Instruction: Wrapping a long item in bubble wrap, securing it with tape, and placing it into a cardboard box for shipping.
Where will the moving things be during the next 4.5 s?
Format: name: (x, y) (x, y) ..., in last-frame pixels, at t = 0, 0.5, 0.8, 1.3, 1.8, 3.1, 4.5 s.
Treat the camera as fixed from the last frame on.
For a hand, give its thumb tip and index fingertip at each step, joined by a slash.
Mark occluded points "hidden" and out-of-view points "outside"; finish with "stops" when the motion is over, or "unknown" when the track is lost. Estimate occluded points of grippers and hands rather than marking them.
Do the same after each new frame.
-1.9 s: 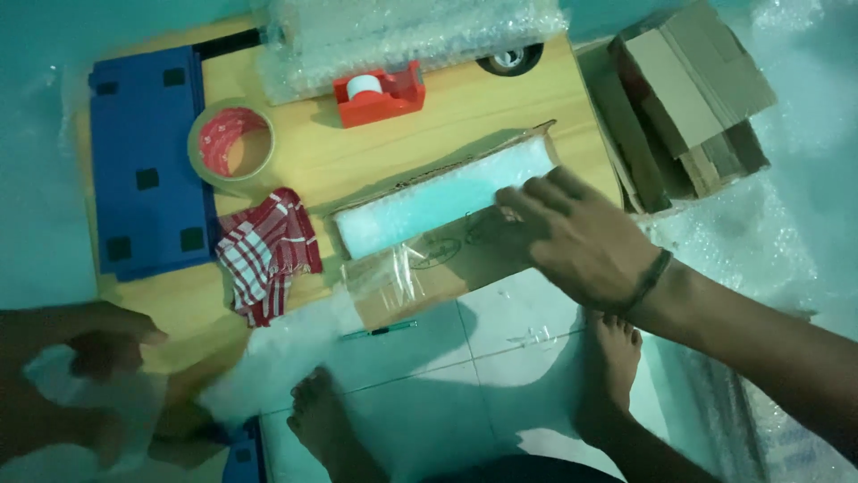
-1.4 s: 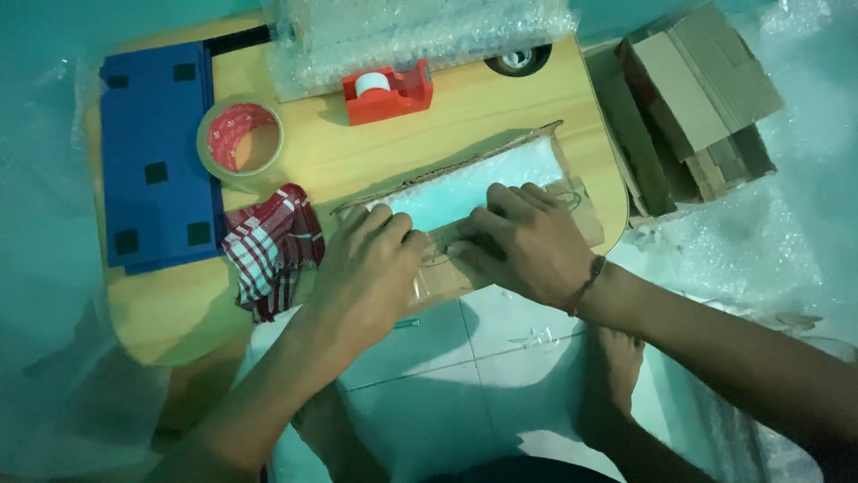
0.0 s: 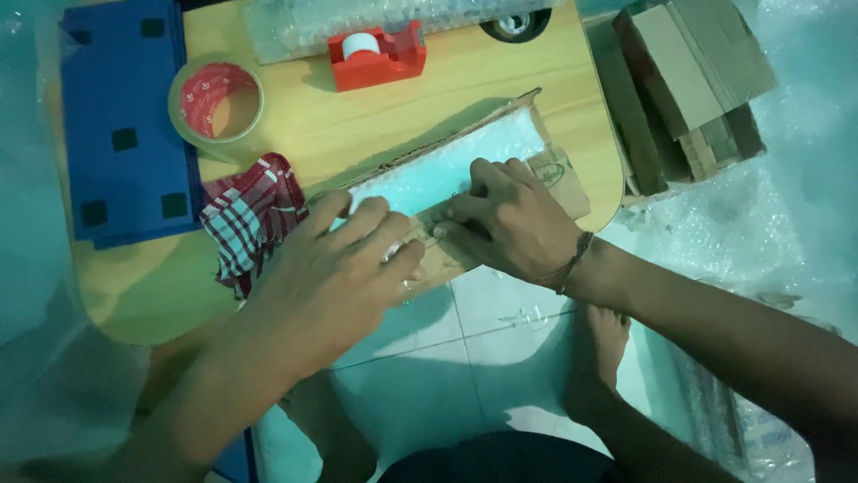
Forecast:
long cardboard box with bubble-wrapped item: (449, 201) (448, 205) (446, 208) (453, 201) (454, 199) (469, 228) (484, 220)
left hand: (384, 268)/(409, 240) (409, 274)/(428, 248) (399, 273)/(416, 265) (417, 289)/(429, 264) (428, 272)/(437, 246) (440, 298)/(434, 307) (445, 313)/(417, 285)
right hand: (450, 231)/(453, 216) (450, 233)/(455, 218) (449, 233)/(459, 221) (449, 230)/(457, 215) (455, 232)/(455, 217) (507, 224)/(477, 212) (508, 226)/(533, 204)

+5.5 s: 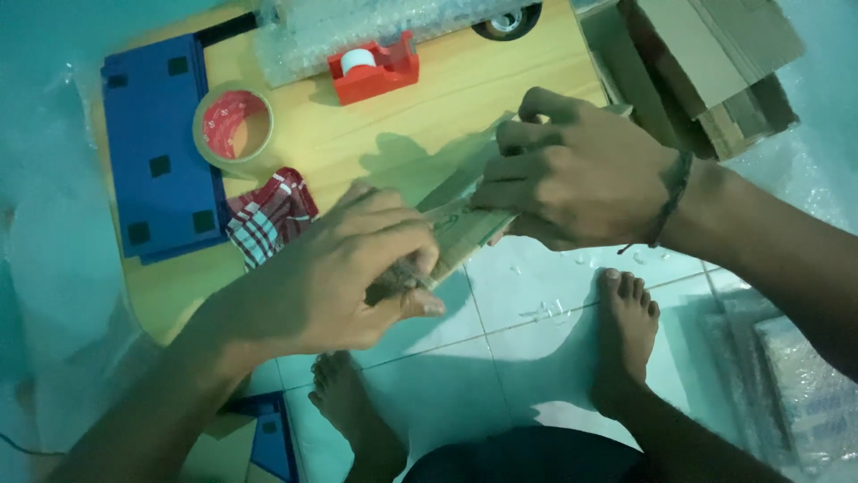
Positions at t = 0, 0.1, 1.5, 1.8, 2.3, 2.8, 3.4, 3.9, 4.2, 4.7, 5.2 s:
long cardboard box with bubble-wrapped item: (463, 217) (460, 212) (486, 203) (463, 188) (461, 189) (459, 191) (456, 193) (453, 187) stops
strip of clear tape: (413, 275) (413, 275) (413, 275) (390, 239) (380, 248) (385, 252) (377, 259) (388, 264) (395, 262) (369, 257) (384, 265)
left hand: (440, 312)/(416, 286) (440, 306)/(430, 261) (384, 268)/(384, 257) (341, 277)/(351, 253) (350, 266)/(338, 266) (360, 225)/(418, 217) (381, 237)/(399, 236) (374, 241)/(407, 237) (387, 244)/(408, 233) (361, 275)/(361, 271) (363, 269)/(380, 257)
right hand: (510, 225)/(526, 189) (512, 219)/(511, 179) (519, 260)/(499, 212) (493, 248)/(478, 194) (439, 215)/(468, 196) (425, 212)/(449, 192) (422, 212)/(456, 197) (419, 204)/(457, 190) (415, 208)/(455, 191) (416, 209)/(457, 189) (411, 215)/(435, 198)

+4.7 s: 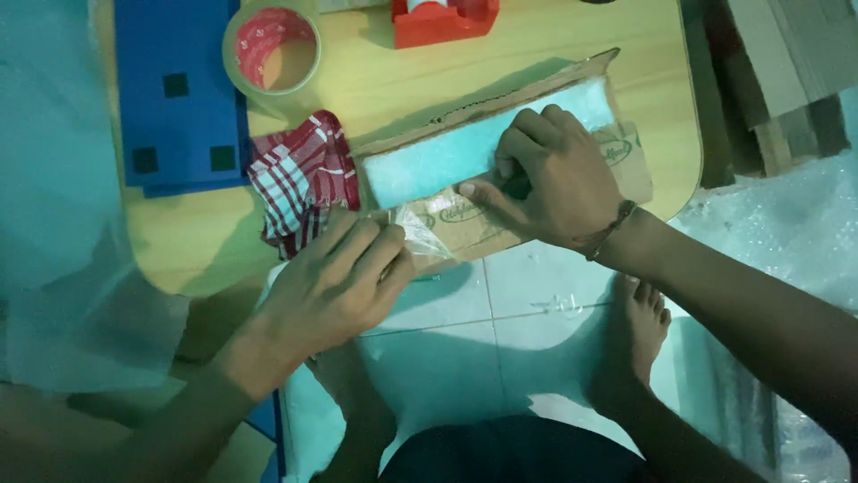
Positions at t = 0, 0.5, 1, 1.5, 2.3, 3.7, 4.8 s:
strip of clear tape: (418, 235) (429, 245) (405, 246) (424, 278) (466, 266) (487, 299) (566, 274)
left hand: (395, 250)/(398, 247) (393, 243)/(417, 234) (376, 261)/(407, 240) (436, 335)/(462, 305) (437, 266)/(452, 242) (484, 309)/(473, 263) (550, 249)/(545, 235)
right hand: (462, 187)/(509, 172) (456, 193)/(485, 178) (438, 186)/(487, 167) (442, 164)/(493, 157) (462, 275)/(466, 191) (519, 296)/(505, 291) (613, 266)/(585, 251)

